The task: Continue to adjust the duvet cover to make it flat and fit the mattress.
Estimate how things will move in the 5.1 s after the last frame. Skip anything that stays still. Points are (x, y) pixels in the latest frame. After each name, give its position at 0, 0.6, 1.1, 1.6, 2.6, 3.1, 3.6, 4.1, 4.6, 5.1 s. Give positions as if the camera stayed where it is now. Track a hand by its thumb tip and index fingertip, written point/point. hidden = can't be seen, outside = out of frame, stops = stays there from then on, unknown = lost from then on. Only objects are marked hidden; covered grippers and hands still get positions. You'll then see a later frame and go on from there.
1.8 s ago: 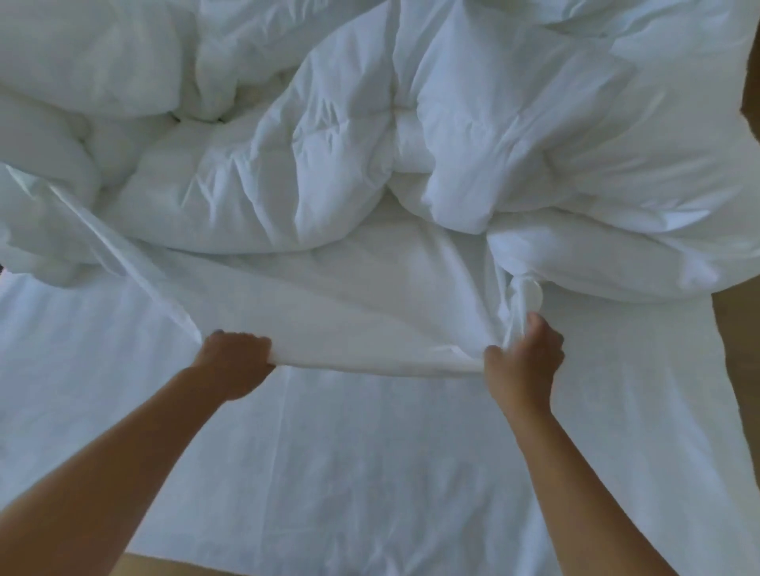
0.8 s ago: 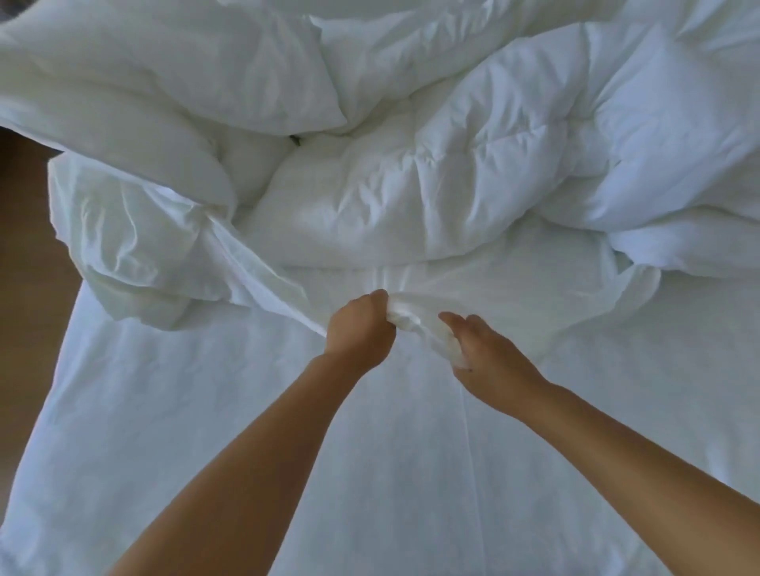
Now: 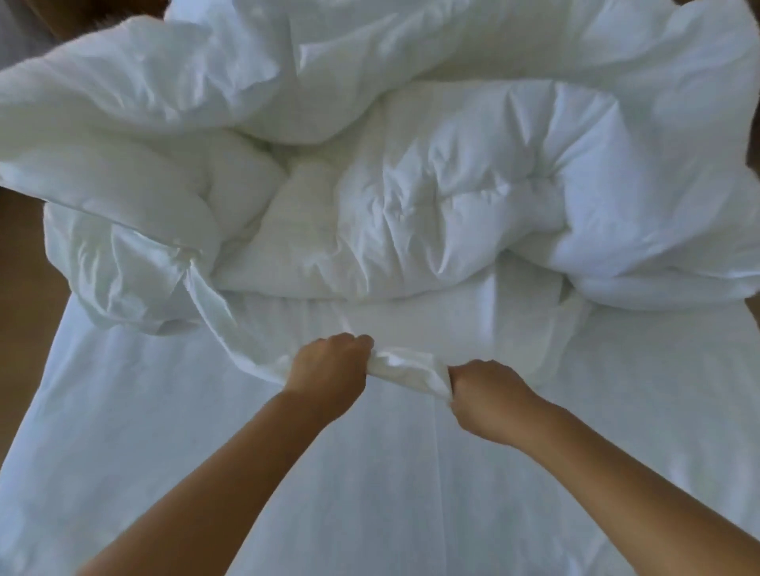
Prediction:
white duvet cover: (416, 333) (402, 307) (404, 285) (428, 388) (433, 393) (382, 431) (351, 158) stops
white quilted duvet: (416, 178) (416, 178) (416, 178) (416, 178) (416, 178) (416, 178) (358, 221) (391, 231) (380, 245) (366, 356)
left hand: (349, 351)/(365, 341) (386, 316)/(381, 306) (362, 297)/(358, 315) (379, 430)/(383, 420) (386, 446)/(380, 453) (357, 553)/(333, 522) (52, 205)/outside (225, 314)/(146, 219) (167, 524)/(181, 440) outside/(195, 563)
right hand: (448, 392)/(438, 372) (413, 303)/(420, 308) (434, 267)/(427, 271) (433, 453)/(431, 421) (443, 460)/(468, 474) (387, 520)/(373, 485) (241, 162)/(325, 177) (141, 392)/(133, 416) (248, 340)/(276, 344) outside

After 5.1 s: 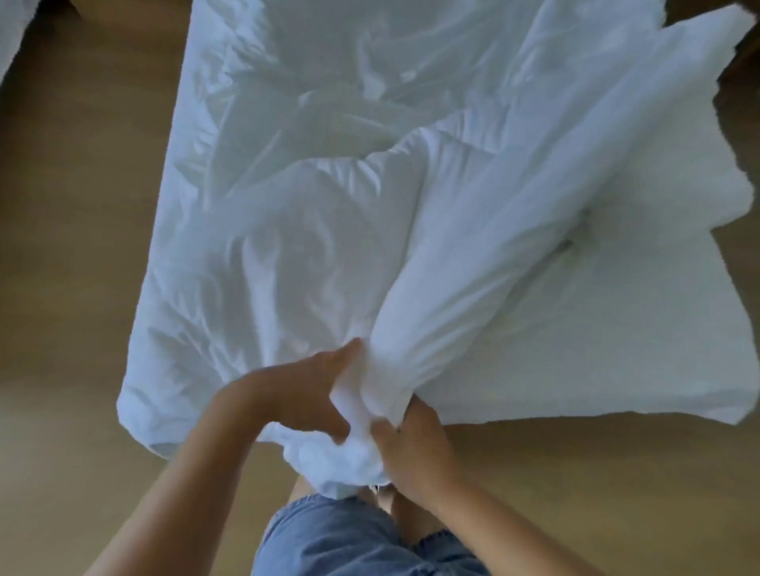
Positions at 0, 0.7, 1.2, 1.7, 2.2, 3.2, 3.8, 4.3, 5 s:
white duvet cover: (368, 71) (368, 71) (368, 71) (368, 71) (368, 71) (643, 99) (672, 127) (659, 135) (676, 190)
white quilted duvet: (416, 249) (431, 254) (535, 314) (620, 348) (642, 315) (724, 249) outside stops
left hand: (348, 426)/(361, 325) (465, 372)/(478, 362) (579, 353)/(600, 320) (632, 354)/(620, 310) (598, 310)/(596, 281) (649, 168)/(638, 153) (673, 217)/(686, 196) (691, 210)/(683, 208) (702, 255)/(677, 241)
right hand: (373, 409)/(364, 390) (522, 277)/(535, 270) (610, 385)/(609, 386) (651, 411)/(654, 399) (655, 326)/(648, 323) (673, 223)/(674, 238) (686, 258)/(681, 259) (645, 236)/(644, 236) (718, 301)/(717, 301)

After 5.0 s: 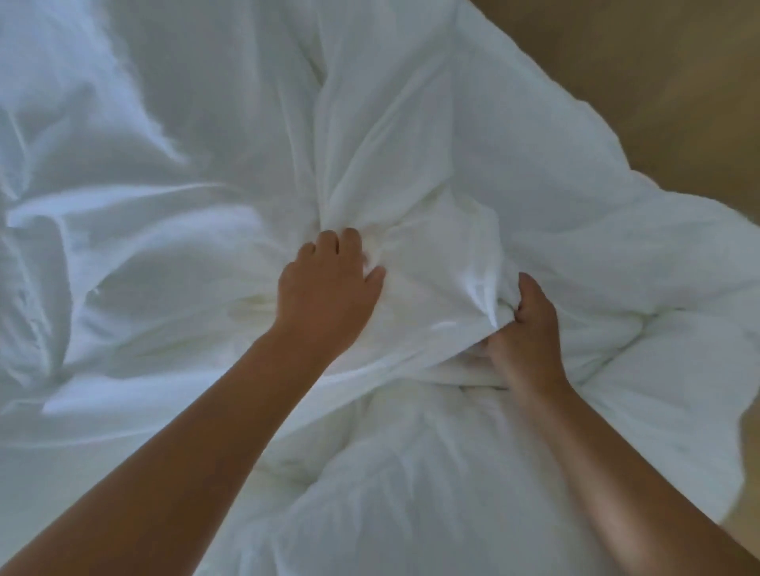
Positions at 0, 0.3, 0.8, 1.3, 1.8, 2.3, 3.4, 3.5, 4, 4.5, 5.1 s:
white duvet cover: (249, 202) (280, 266) (258, 247) (320, 272) (297, 268) (252, 339) (196, 390) (185, 404) (138, 431) (123, 458) (141, 460)
white quilted duvet: (451, 469) (451, 469) (451, 469) (451, 469) (451, 469) (451, 469) (451, 469) (451, 469) (451, 469) outside outside
left hand: (386, 260)/(351, 245) (509, 346)/(489, 370) (428, 228)/(389, 225) (551, 333)/(530, 290) (312, 450)/(276, 398) outside/(295, 571) outside outside outside outside outside
right hand: (477, 293)/(478, 291) (472, 330)/(476, 325) (428, 188)/(425, 210) (592, 265)/(564, 278) (488, 404)/(492, 349) (362, 559)/(354, 545) outside outside outside outside outside

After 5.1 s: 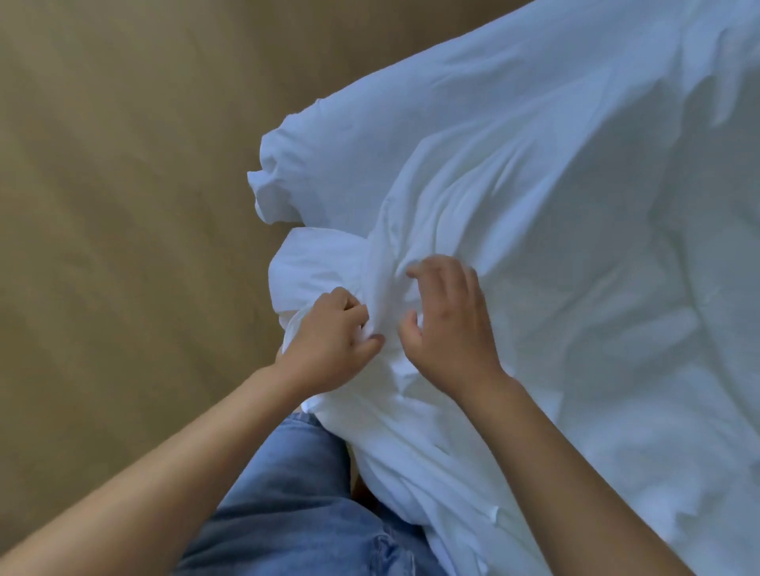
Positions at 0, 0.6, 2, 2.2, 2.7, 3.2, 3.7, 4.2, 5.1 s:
white duvet cover: (570, 297) (634, 302) (724, 269) (702, 258) (670, 275) (648, 265) (689, 273) outside outside
white quilted duvet: (315, 267) (363, 256) (380, 331) (377, 332) (429, 347) (405, 363) (426, 375) (564, 355) (459, 284)
left hand: (378, 331)/(356, 341) (535, 241)/(491, 215) (430, 228)/(408, 252) (462, 200)/(427, 222) (502, 195)/(460, 218) (443, 240)/(429, 252) (482, 184)/(493, 172) (649, 252)/(649, 247) (589, 246)/(604, 241)
right hand: (418, 312)/(413, 274) (675, 195)/(687, 187) (639, 299)/(645, 282) (567, 306)/(610, 248) (705, 237)/(721, 216) (533, 251)/(537, 193) (595, 286)/(603, 276) outside (728, 276)/(728, 249)

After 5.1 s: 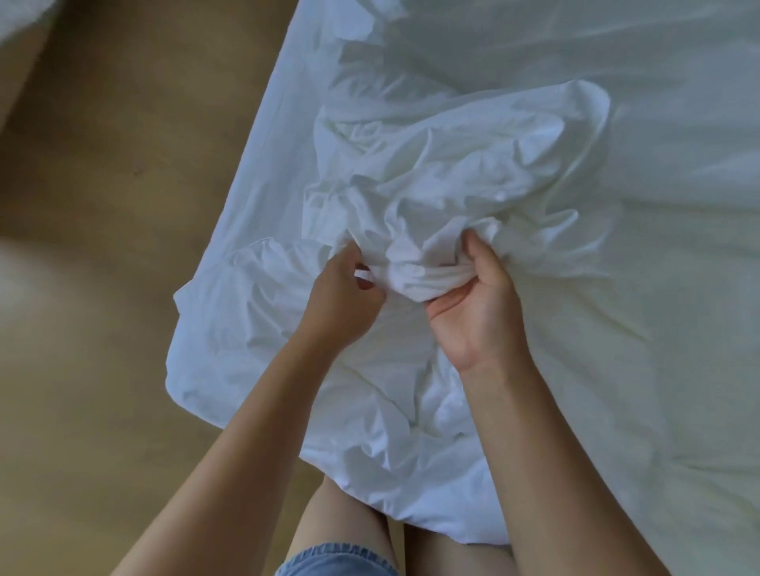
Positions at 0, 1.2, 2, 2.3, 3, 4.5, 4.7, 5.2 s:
white duvet cover: (522, 202) (587, 191) (617, 211) (562, 166) (553, 100) (556, 29) (567, 0) (533, 35)
left hand: (375, 283)/(379, 271) (374, 238)/(365, 256) (336, 288)/(346, 289) (263, 259)/(247, 282) (340, 282)/(358, 221) (170, 212)/(175, 221) (210, 244)/(211, 249) (231, 320)/(255, 302)
right hand: (450, 232)/(430, 216) (384, 281)/(384, 256) (387, 294)/(373, 317) (398, 284)/(375, 303) (526, 226)/(456, 203) (326, 268)/(308, 236) (393, 239)/(362, 175) (356, 222)/(302, 239)

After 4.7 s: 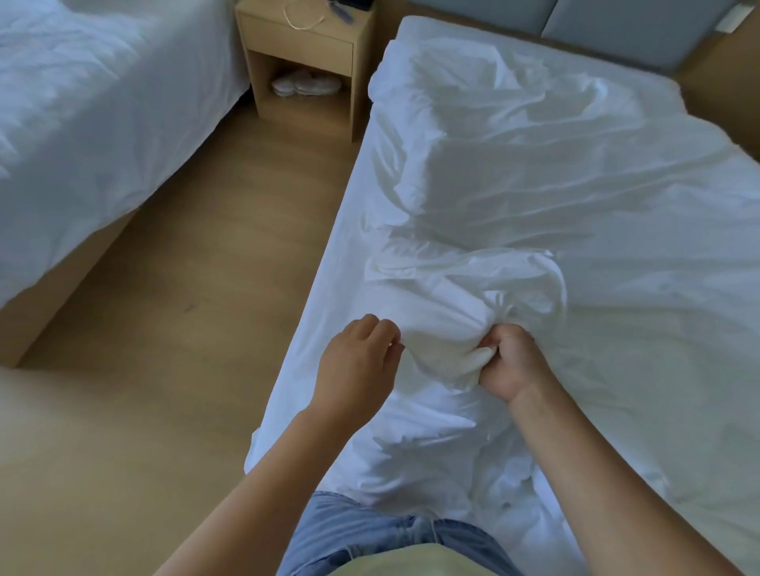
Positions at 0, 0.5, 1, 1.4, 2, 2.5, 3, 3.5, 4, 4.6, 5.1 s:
white duvet cover: (534, 249) (527, 261) (508, 263) (503, 270) (503, 270) (510, 269) (507, 274) (502, 276) (501, 274) (484, 275) (487, 276)
left hand: (393, 342)/(391, 345) (412, 377)/(415, 369) (391, 401)/(408, 426) (360, 344)/(376, 338) (372, 439)/(348, 390) (378, 359)/(378, 343) (387, 371)/(389, 367) (365, 403)/(355, 371) (381, 356)/(377, 372) (377, 376)/(368, 364) (386, 344)/(388, 344)
right hand: (470, 336)/(448, 306) (452, 328)/(429, 338) (444, 355)/(425, 344) (398, 375)/(389, 380) (408, 345)/(380, 362) (404, 347)/(379, 360) (389, 374)/(377, 375) (411, 351)/(400, 352) (383, 383)/(376, 389) (356, 347)/(350, 356) (368, 330)/(364, 335)

